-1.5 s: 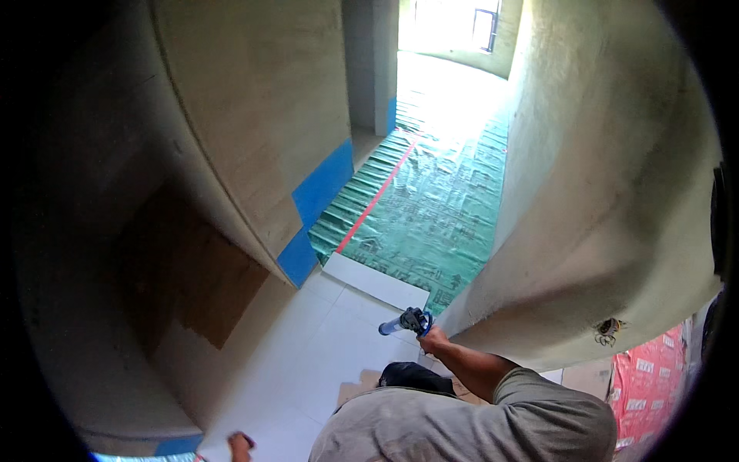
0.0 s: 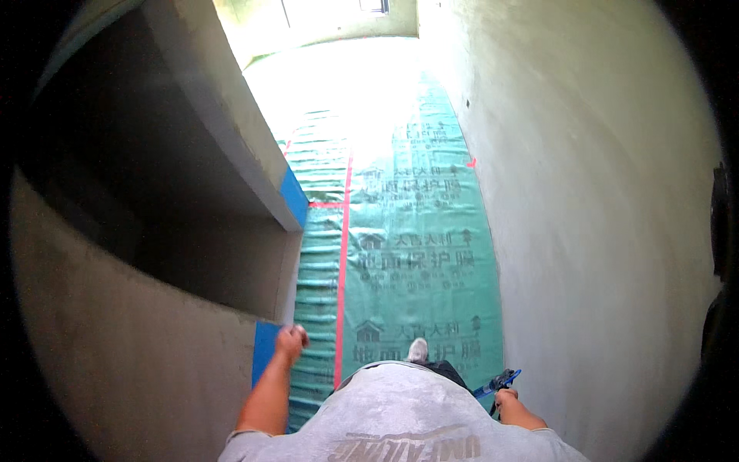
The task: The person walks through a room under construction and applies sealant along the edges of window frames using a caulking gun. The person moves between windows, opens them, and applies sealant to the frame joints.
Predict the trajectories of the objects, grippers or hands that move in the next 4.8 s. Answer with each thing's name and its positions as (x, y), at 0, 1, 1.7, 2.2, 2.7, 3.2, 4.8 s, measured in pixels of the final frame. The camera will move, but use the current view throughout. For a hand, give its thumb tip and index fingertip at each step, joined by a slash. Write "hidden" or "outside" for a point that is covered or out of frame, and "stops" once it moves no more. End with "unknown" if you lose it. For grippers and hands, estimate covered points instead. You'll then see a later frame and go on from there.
blue caulking gun: (494, 383) (445, 157) (398, 70) (394, 61) (377, 40) (364, 32) (317, 6)
left hand: (301, 328)/(303, 338) (320, 96)/(321, 103) (313, 102)/(310, 106) (320, 43)/(318, 47) (314, 49)/(311, 52) (313, 24)/(312, 26) (303, 14)/(303, 16)
right hand: (495, 398)/(497, 398) (452, 159)/(457, 162) (405, 71)/(406, 72) (395, 61)/(398, 63) (378, 40)/(381, 41) (367, 31)/(368, 32) (320, 5)/(321, 5)

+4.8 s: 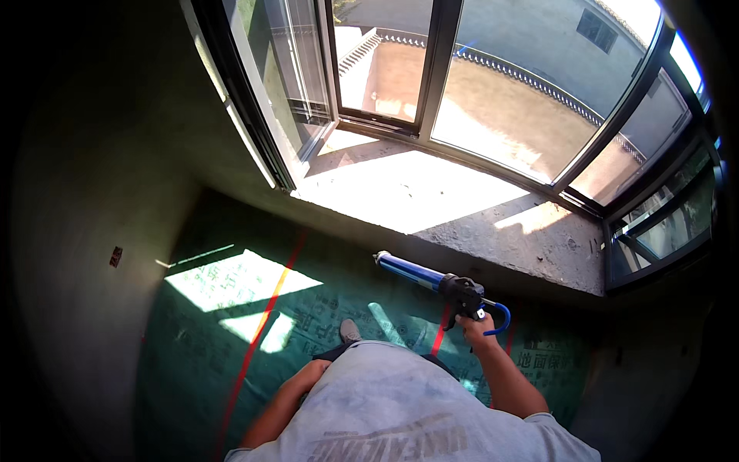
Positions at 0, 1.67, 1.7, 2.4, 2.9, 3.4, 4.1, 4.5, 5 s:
blue caulking gun: (440, 283) (387, 120) (387, 121) (372, 120) (371, 118) (381, 104) (383, 103) (378, 111) (375, 116)
left hand: (336, 376)/(335, 373) (366, 104)/(368, 115) (365, 104)/(367, 115) (353, 103)/(352, 114) (351, 103)/(352, 114) (354, 97)/(352, 110) (355, 97)/(355, 110) (351, 101)/(354, 110) (349, 103)/(353, 110)
right hand: (457, 317)/(462, 318) (392, 135)/(389, 131) (391, 134)/(388, 132) (376, 129)/(373, 128) (375, 126)/(370, 126) (388, 105)/(382, 109) (392, 105)/(386, 109) (385, 117)/(380, 120) (384, 127)/(379, 125)

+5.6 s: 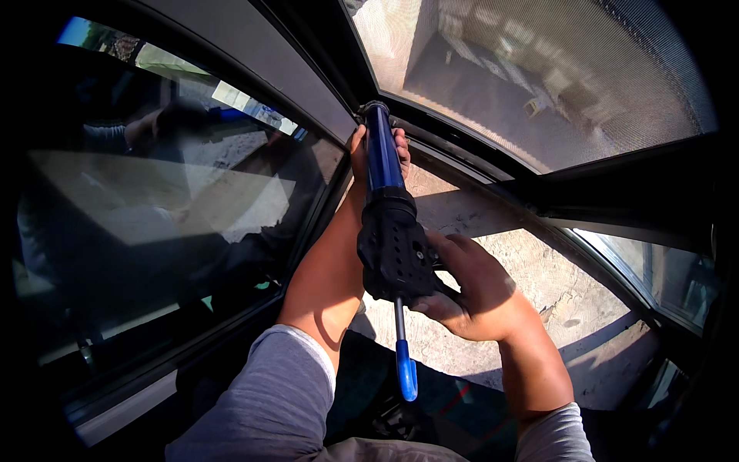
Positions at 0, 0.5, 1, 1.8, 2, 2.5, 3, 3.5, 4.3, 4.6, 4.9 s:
blue caulking gun: (387, 191) (425, 306) (391, 311) (435, 227) (430, 221) (421, 235) (434, 237) (452, 188) (466, 156) stops
left hand: (363, 124)/(397, 126) (408, 275)/(459, 300) (317, 439)/(368, 364) (410, 292)/(420, 284) (401, 283)/(411, 277) (395, 287)/(406, 287) (414, 301)/(416, 294) (428, 254)/(424, 248) (438, 196)/(430, 208) (430, 197)/(426, 210) (426, 185)/(427, 195)
right hand: (411, 312)/(428, 232) (501, 329)/(472, 312) (501, 222)/(483, 222) (517, 189)/(506, 193) (514, 189)/(504, 194) (509, 193)/(500, 197) (513, 196)/(502, 197) (523, 181)/(509, 180) (533, 177)/(518, 172) stops

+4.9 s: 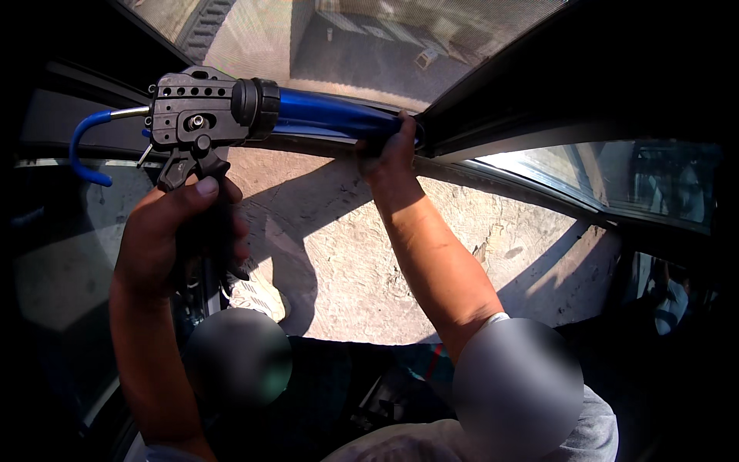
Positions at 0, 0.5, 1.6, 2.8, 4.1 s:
blue caulking gun: (289, 113) (299, 118) outside (586, 460) (660, 351)
left hand: (207, 171)/(231, 181) (146, 160)/(233, 152) outside (572, 451)/(563, 439) (669, 339)/(659, 326)
right hand: (405, 111)/(386, 113) (409, 115)/(388, 113) (495, 402)/(469, 399) outside (654, 375)/(656, 359)

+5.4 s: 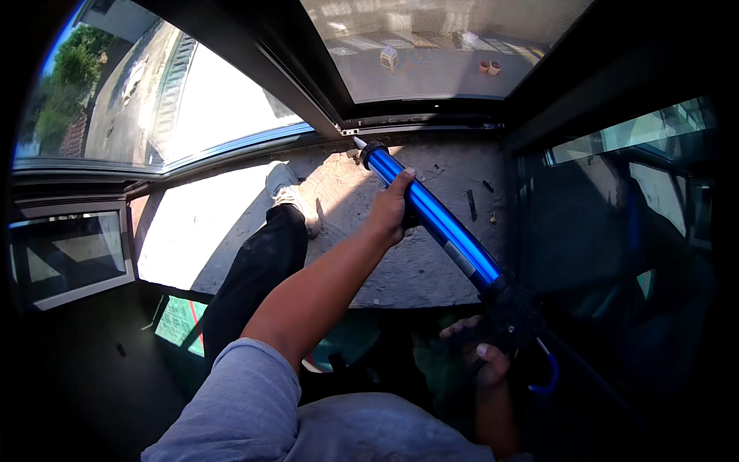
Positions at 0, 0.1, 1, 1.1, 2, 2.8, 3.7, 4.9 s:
blue caulking gun: (476, 263) (472, 254) (451, 187) (451, 189) (447, 184) (450, 171) (469, 114) (384, 227)
left hand: (411, 170)/(414, 186) (408, 163)/(411, 178) (393, 130)/(395, 147) (394, 133)/(396, 150) (382, 125)/(393, 141) (377, 119)/(392, 133) (386, 101)/(404, 109) (347, 232)/(399, 262)
right hand: (483, 347)/(469, 319) (482, 329)/(467, 308) (478, 237)/(455, 230) (478, 238)/(455, 231) (461, 243)/(446, 232) (470, 225)/(461, 215) (552, 127)/(489, 127) (442, 264)/(417, 280)

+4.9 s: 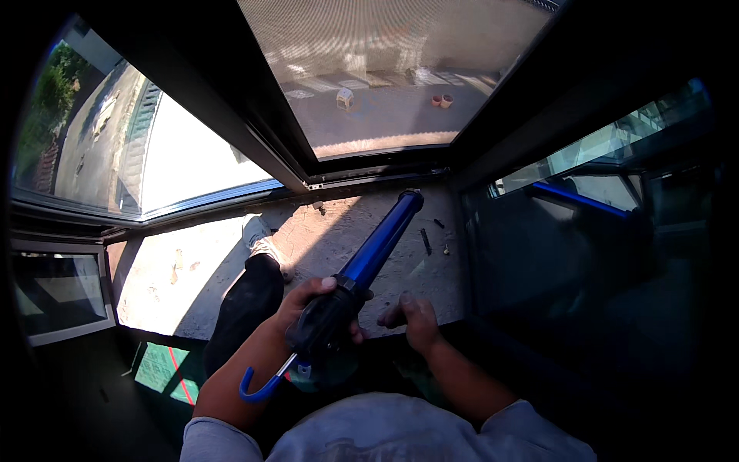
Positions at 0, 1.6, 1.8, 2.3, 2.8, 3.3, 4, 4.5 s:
blue caulking gun: (356, 274) (389, 211) (394, 218) (396, 219) (389, 204) (387, 194) (397, 189) (416, 194)
left hand: (330, 280)/(369, 298) (381, 250)/(382, 241) (387, 260)/(386, 246) (388, 262)/(387, 250) (375, 247)/(376, 241) (372, 232)/(373, 233) (381, 231)/(377, 219) (392, 231)/(392, 211)
right hand: (403, 297)/(384, 311) (437, 166)/(430, 171) (439, 168)/(432, 174) (441, 170)/(433, 175) (436, 164)/(428, 168) (438, 162)/(429, 165) (443, 160)/(430, 161) (453, 163)/(432, 159)

